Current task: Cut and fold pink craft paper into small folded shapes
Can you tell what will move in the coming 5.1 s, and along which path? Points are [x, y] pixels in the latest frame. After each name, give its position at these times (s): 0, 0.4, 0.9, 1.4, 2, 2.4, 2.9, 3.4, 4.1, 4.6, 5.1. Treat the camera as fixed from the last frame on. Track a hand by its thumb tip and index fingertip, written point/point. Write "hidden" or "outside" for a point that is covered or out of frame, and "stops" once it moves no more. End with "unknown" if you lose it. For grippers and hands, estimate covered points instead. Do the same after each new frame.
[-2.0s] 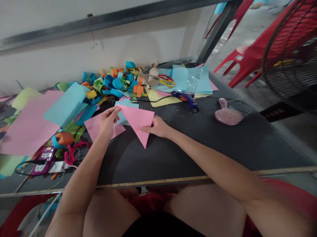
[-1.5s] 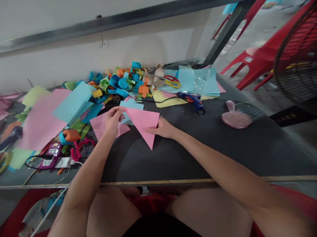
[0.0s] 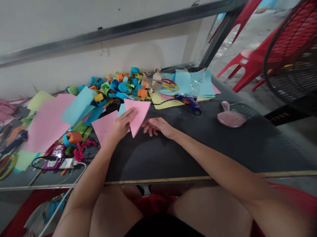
folded pink paper triangle: [137, 113] [142, 109] [141, 105] [140, 105] [142, 113] [142, 114] [142, 114] [142, 114] [141, 122] [141, 125] [141, 125]
left hand: [131, 119]/[136, 114] [135, 116]/[136, 108] [144, 120]/[140, 125] [143, 119]/[140, 124] [141, 118]/[139, 122] [141, 118]/[137, 124] [138, 115]/[136, 124] [139, 117]/[136, 125] [129, 111]/[128, 120] [122, 109]/[124, 114] [121, 108]/[122, 108]
right hand: [147, 121]/[144, 129] [143, 124]/[145, 126] [145, 122]/[146, 125] [143, 129]/[145, 131] [150, 116]/[152, 115] [155, 111]/[154, 114] [154, 111]/[153, 114] [154, 111]/[154, 113] [149, 118]/[151, 118] [148, 121]/[149, 121] [148, 121]/[150, 122]

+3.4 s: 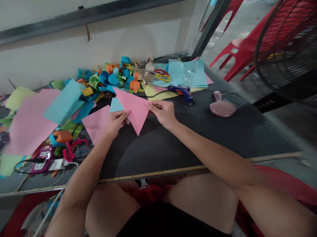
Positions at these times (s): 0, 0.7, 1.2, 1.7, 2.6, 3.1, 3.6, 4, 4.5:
folded pink paper triangle: [134, 108] [133, 117] [133, 120] [134, 120] [148, 107] [148, 106] [143, 101] [143, 103] [145, 107]
left hand: [130, 111]/[129, 120] [120, 106]/[119, 115] [113, 104]/[115, 109] [111, 103]/[113, 103] [123, 108]/[123, 108] [125, 109]/[126, 108] [128, 113]/[129, 111] [137, 119]/[137, 118] [144, 132]/[145, 133]
right hand: [146, 104]/[146, 107] [142, 112]/[143, 113] [140, 115]/[142, 116] [140, 115]/[142, 116] [155, 97]/[155, 100] [161, 101]/[157, 100] [158, 100]/[156, 101] [156, 100]/[155, 102] [159, 98]/[155, 99]

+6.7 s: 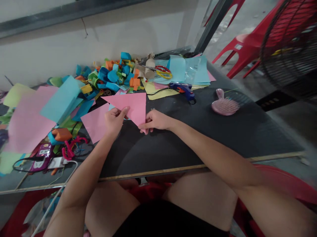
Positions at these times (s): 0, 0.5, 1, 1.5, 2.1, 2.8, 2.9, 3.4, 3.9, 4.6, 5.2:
folded pink paper triangle: [132, 107] [130, 106] [128, 105] [128, 104] [123, 103] [125, 103] [129, 106] [131, 107] [135, 97] [148, 122] [136, 100]
left hand: [128, 107]/[124, 116] [127, 107]/[124, 116] [124, 106]/[123, 115] [123, 105]/[122, 115] [120, 103]/[119, 112] [122, 104]/[121, 113] [125, 106]/[123, 115] [107, 97]/[112, 107] [89, 95]/[106, 99] [142, 130]/[131, 133] [139, 114]/[130, 124]
right hand: [137, 130]/[140, 131] [137, 132]/[142, 133] [138, 132]/[141, 133] [137, 131]/[141, 133] [140, 120]/[139, 122] [139, 129]/[141, 131] [137, 124]/[139, 128] [139, 125]/[144, 128] [142, 116]/[145, 117] [152, 101]/[147, 91] [140, 107]/[143, 115]

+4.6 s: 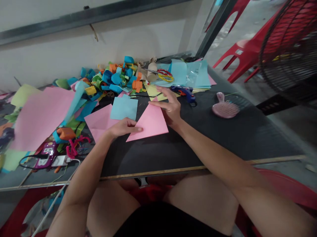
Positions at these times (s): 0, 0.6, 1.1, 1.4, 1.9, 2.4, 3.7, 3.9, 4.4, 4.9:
folded pink paper triangle: [150, 123] [139, 101] [147, 96] [138, 106] [135, 105] [122, 98] [129, 98] [129, 99] [129, 98] [122, 99]
left hand: [144, 130]/[134, 133] [141, 115]/[132, 125] [144, 121]/[140, 128] [137, 114]/[134, 124] [137, 111]/[129, 123] [125, 105]/[124, 118] [104, 96]/[109, 108] [99, 96]/[106, 104] [112, 99]/[119, 104] [134, 110]/[135, 115]
right hand: [154, 103]/[149, 93] [143, 108]/[145, 116] [151, 100]/[151, 109] [145, 107]/[147, 116] [149, 102]/[148, 105] [136, 127]/[136, 127] [146, 114]/[150, 115] [145, 114]/[150, 116] [144, 113]/[149, 116] [140, 118]/[144, 120]

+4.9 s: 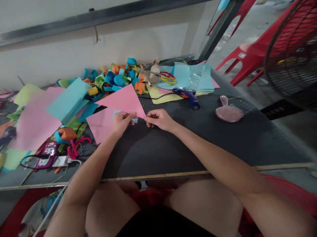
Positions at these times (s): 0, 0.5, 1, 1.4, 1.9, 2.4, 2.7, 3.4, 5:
folded pink paper triangle: [124, 101] [124, 100] [124, 100] [123, 99] [140, 108] [140, 110] [139, 113] [136, 121] [142, 127]
left hand: [136, 112]/[137, 116] [135, 110]/[136, 117] [141, 115]/[139, 119] [141, 115]/[138, 119] [144, 120]/[142, 125] [137, 112]/[133, 122] [136, 113]/[133, 121] [132, 114]/[133, 112] [137, 116]/[142, 115]
right hand: [143, 120]/[146, 122] [144, 120]/[146, 122] [147, 115]/[146, 122] [143, 120]/[146, 123] [147, 113]/[149, 113] [148, 110]/[149, 113] [147, 113]/[146, 115] [147, 116]/[142, 112] [143, 125]/[150, 129]

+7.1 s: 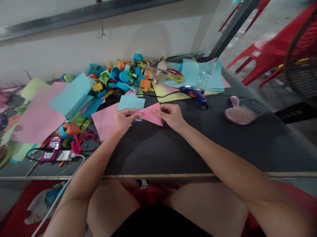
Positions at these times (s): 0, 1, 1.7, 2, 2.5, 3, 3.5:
folded pink paper triangle: [152, 114] [154, 117] [152, 123] [149, 120] [145, 115] [144, 115] [144, 113]
left hand: [142, 112]/[140, 112] [144, 112]/[141, 112] [147, 116]/[139, 126] [144, 113]/[135, 123] [141, 109]/[130, 120] [140, 110]/[130, 121] [137, 108]/[137, 107]
right hand: [152, 112]/[154, 115] [155, 106]/[154, 108] [149, 116]/[152, 120] [149, 120]/[154, 123] [151, 123]/[154, 124] [152, 122]/[158, 125] [154, 118]/[166, 123]

